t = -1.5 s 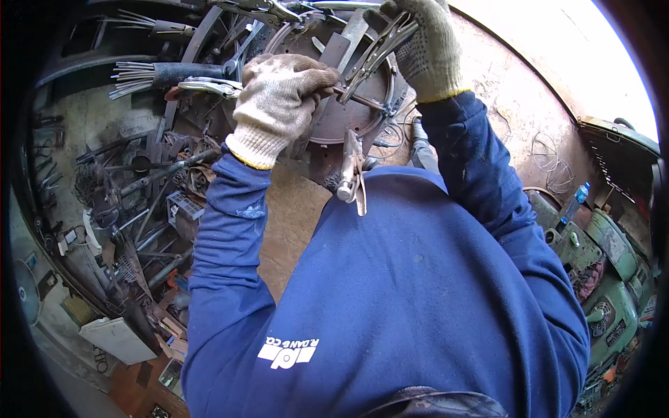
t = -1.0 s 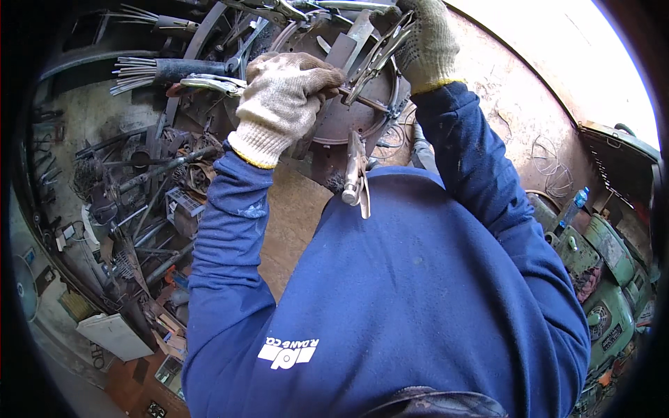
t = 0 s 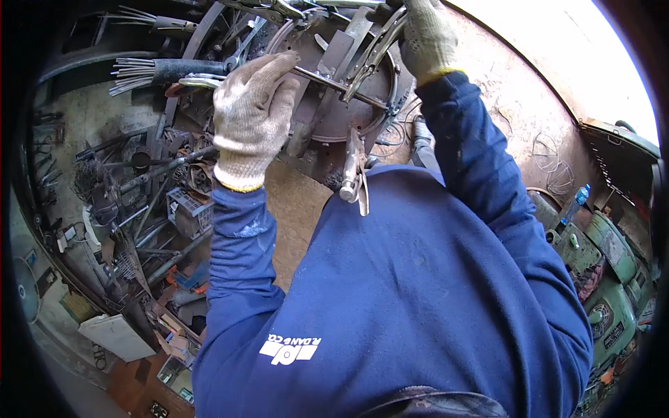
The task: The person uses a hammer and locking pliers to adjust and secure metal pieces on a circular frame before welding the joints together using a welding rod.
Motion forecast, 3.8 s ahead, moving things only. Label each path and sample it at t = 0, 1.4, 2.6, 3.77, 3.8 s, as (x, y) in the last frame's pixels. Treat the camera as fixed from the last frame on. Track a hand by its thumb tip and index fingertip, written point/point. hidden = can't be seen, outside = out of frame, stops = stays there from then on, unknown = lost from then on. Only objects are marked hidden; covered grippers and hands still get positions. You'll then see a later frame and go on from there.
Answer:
silver locking pliers: (354, 170) (354, 170) hidden (372, 177) (371, 178)
left hand: (294, 82)/(295, 58) (292, 76)/(280, 91) (372, 181)/(387, 151) (356, 183)/(386, 141) (348, 185)/(382, 140)
right hand: outside (434, 82)/(430, 89) (361, 168)/(351, 176) (372, 175)/(356, 182) (377, 168)/(360, 177)

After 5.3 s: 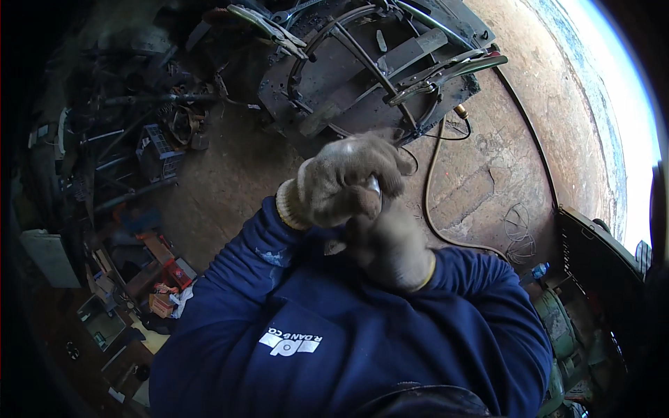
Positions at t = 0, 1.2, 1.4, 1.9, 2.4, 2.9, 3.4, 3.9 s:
silver locking pliers: (374, 188) (326, 107) (322, 125) (337, 110) (349, 102) (356, 95) (351, 131) (328, 124)
left hand: (382, 206)/(389, 190) (297, 97)/(333, 127) (321, 106)/(341, 130) (334, 85)/(347, 115) (334, 90)/(352, 111) (336, 71)/(374, 86) (366, 103)/(378, 115) (298, 116)/(323, 118)
right hand: (353, 223)/(344, 215) (268, 148)/(294, 116) (283, 109)/(323, 109) (328, 45)/(351, 55) (345, 17)/(371, 30) (279, 49)/(320, 34) (387, 154)/(345, 127) (300, 150)/(295, 168)

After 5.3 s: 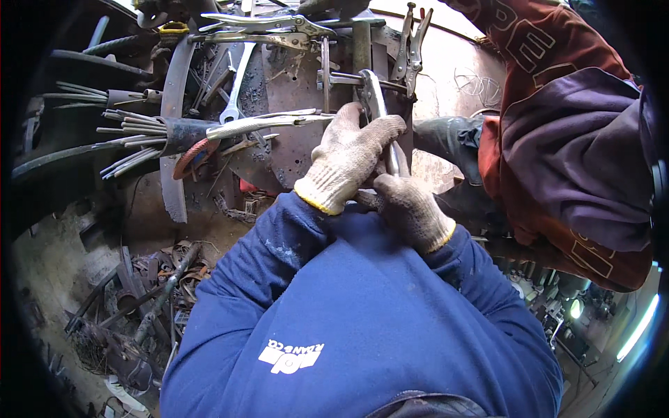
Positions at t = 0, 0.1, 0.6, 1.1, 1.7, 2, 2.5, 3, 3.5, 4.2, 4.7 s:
silver locking pliers: (382, 120) (381, 121) (376, 121) (370, 123) (369, 123) (368, 123) (366, 122) (363, 123) (368, 140) (341, 128) (386, 138)
left hand: (397, 123)/(373, 123) (395, 122)/(373, 121) (399, 135)/(362, 113) (387, 144)/(357, 124) (383, 135)/(360, 133) (384, 135)/(361, 130) (380, 139)/(363, 134) (378, 137)/(357, 133) (385, 140)/(373, 135) (351, 120)/(367, 88) (374, 124)/(393, 130)
right hand: (375, 181)/(368, 141) (368, 186)/(368, 139) (362, 193)/(353, 151) (351, 204)/(341, 169) (334, 192)/(354, 135) (334, 184)/(356, 137) (332, 184)/(351, 138) (342, 200)/(354, 151) (369, 206)/(352, 217) (370, 221)/(384, 184) (442, 158)/(434, 130)

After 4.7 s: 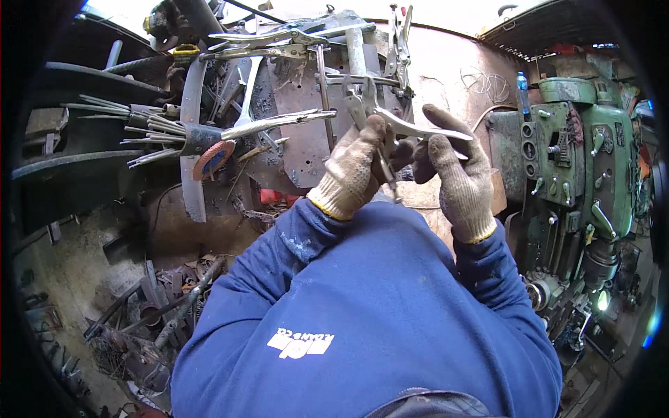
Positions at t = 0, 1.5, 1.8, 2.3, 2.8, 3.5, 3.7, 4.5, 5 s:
silver locking pliers: (382, 127) (378, 121) (377, 123) (375, 127) (371, 126) (367, 125) (365, 125) (368, 121) (370, 117)
left hand: (370, 116)/(391, 122) (375, 96)/(388, 121) (373, 103)/(388, 122) (373, 117)/(382, 132) (342, 91)/(337, 71) (341, 90)/(341, 86) (333, 91)/(338, 85) (339, 83)/(340, 78) (354, 125)/(350, 84)
right hand: (433, 136)/(425, 113) (456, 118)/(411, 118) (400, 115)/(358, 139) (380, 147)/(359, 149) (401, 131)/(364, 155) (394, 127)/(358, 149) (380, 138)/(355, 161) (391, 129)/(367, 145) (387, 121)/(357, 138)

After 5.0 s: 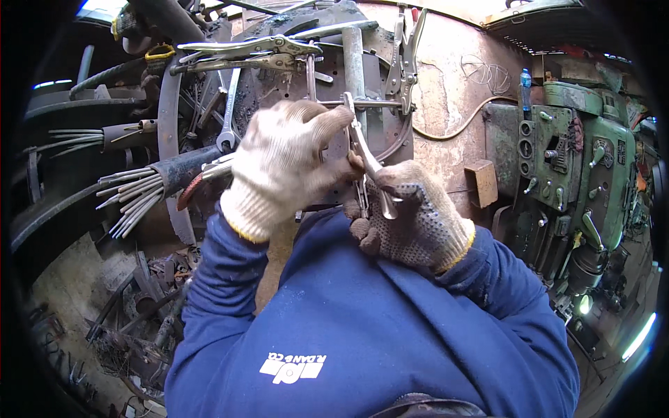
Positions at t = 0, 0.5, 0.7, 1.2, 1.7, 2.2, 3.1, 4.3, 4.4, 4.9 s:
left hand: (347, 158)/(345, 113) (364, 153)/(382, 161) (373, 157)/(374, 147) (371, 195)/(375, 160) (364, 188)/(371, 160) (373, 163)/(375, 156) (367, 138)/(382, 149) (366, 141)/(381, 148) (365, 140)/(382, 148) (374, 168)/(379, 157)
right hand: (385, 164)/(349, 179) (380, 179)/(354, 188) (372, 187)/(341, 187) (351, 203)/(339, 185) (391, 169)/(355, 182) (372, 219)/(369, 216) (360, 222)/(349, 236) (357, 227)/(347, 228) (382, 209)/(346, 218) (365, 191)/(343, 197)

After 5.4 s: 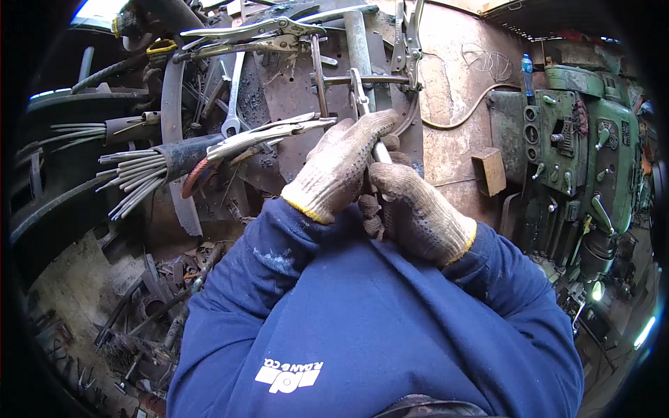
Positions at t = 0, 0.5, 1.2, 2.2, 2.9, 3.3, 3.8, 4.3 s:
left hand: (383, 139)/(384, 127) (345, 78)/(341, 60) (339, 79)/(343, 67) (375, 142)/(383, 139) (376, 158)/(382, 138) (380, 128)/(386, 136) (381, 128)/(390, 136) (373, 168)/(380, 139)
right hand: (367, 169)/(364, 196) (372, 171)/(352, 186) (374, 166)/(351, 184) (365, 186)/(353, 193) (377, 161)/(353, 181) (372, 200)/(356, 210) (399, 197)/(356, 198) (370, 175)/(362, 177)

